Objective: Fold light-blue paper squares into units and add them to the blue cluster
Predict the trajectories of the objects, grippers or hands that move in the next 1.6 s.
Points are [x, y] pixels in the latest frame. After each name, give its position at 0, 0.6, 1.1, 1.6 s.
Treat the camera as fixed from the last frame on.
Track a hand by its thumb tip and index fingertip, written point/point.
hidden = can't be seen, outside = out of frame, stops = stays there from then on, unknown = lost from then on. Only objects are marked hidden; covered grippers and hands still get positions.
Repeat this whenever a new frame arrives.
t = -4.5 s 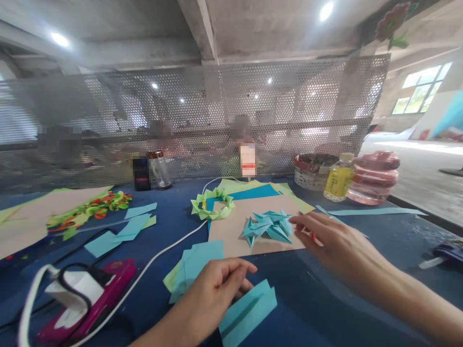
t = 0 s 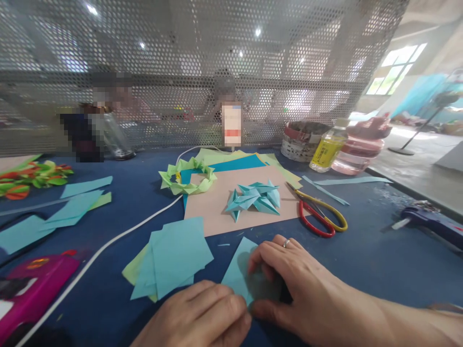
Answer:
light-blue origami paper square: [250, 276] [249, 285] [245, 292] [245, 290]
left hand: [248, 309]/[252, 305] [213, 284]/[239, 289] [229, 317]/[240, 339] [240, 303]/[245, 315]
right hand: [268, 304]/[256, 279] [280, 293]/[264, 285] [282, 311]/[267, 338] outside

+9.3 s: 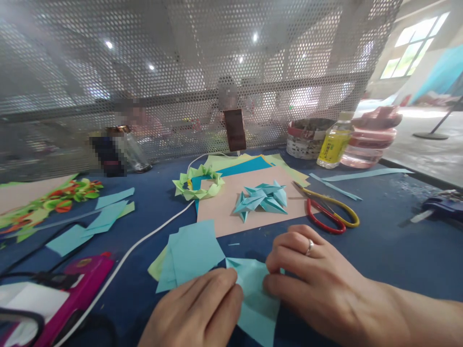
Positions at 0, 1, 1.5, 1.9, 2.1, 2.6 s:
light-blue origami paper square: [255, 294] [254, 274] stops
right hand: [280, 274]/[279, 297] [294, 305]/[282, 316] [294, 307]/[282, 318] [298, 310]/[284, 318] stops

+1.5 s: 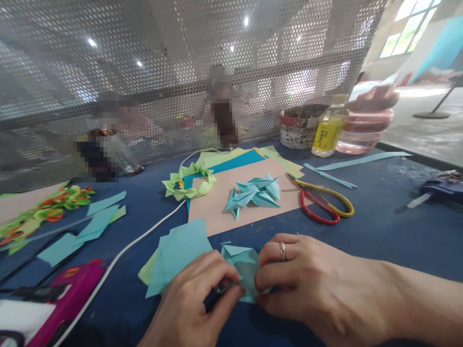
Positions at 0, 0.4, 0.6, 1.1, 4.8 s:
left hand: [232, 280]/[237, 285] [230, 282]/[236, 285] [230, 283]/[240, 293] [232, 285]/[238, 295] unknown
right hand: [284, 305]/[272, 317] [288, 307]/[273, 317] [288, 304]/[274, 314] [288, 304]/[273, 314] [257, 279]/[266, 281]

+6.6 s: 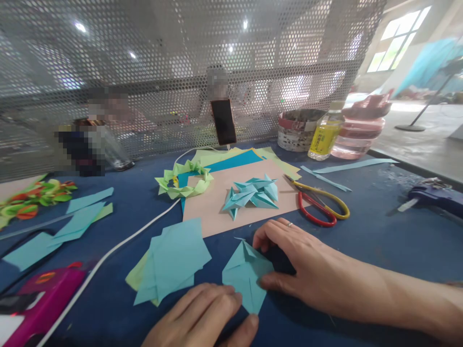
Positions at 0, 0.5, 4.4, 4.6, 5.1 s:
light-blue origami paper square: [247, 275] [249, 278] [239, 278] stops
right hand: [268, 278]/[261, 256] [272, 269]/[256, 267] [260, 281]/[260, 292] [259, 282]/[260, 289] [266, 276]/[263, 273]

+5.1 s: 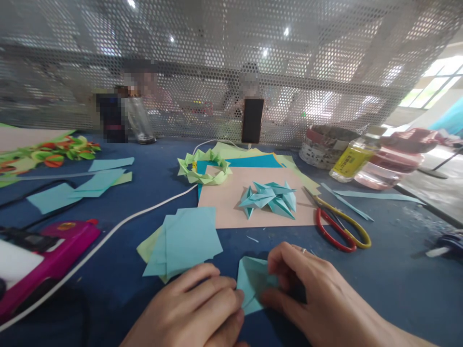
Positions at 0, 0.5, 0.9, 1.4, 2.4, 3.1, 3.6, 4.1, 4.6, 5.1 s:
light-blue origami paper square: [254, 283] [257, 284] [261, 287] [258, 288] [279, 325] [264, 305] [263, 305] [265, 301] stops
right hand: [275, 286]/[277, 283] [282, 280]/[282, 274] [287, 274]/[285, 273] [276, 294]/[280, 290] [277, 294]/[284, 311] [282, 335]/outside [280, 336]/[300, 343] [284, 314]/[288, 333] [283, 320]/[289, 323] [282, 317]/[283, 326]

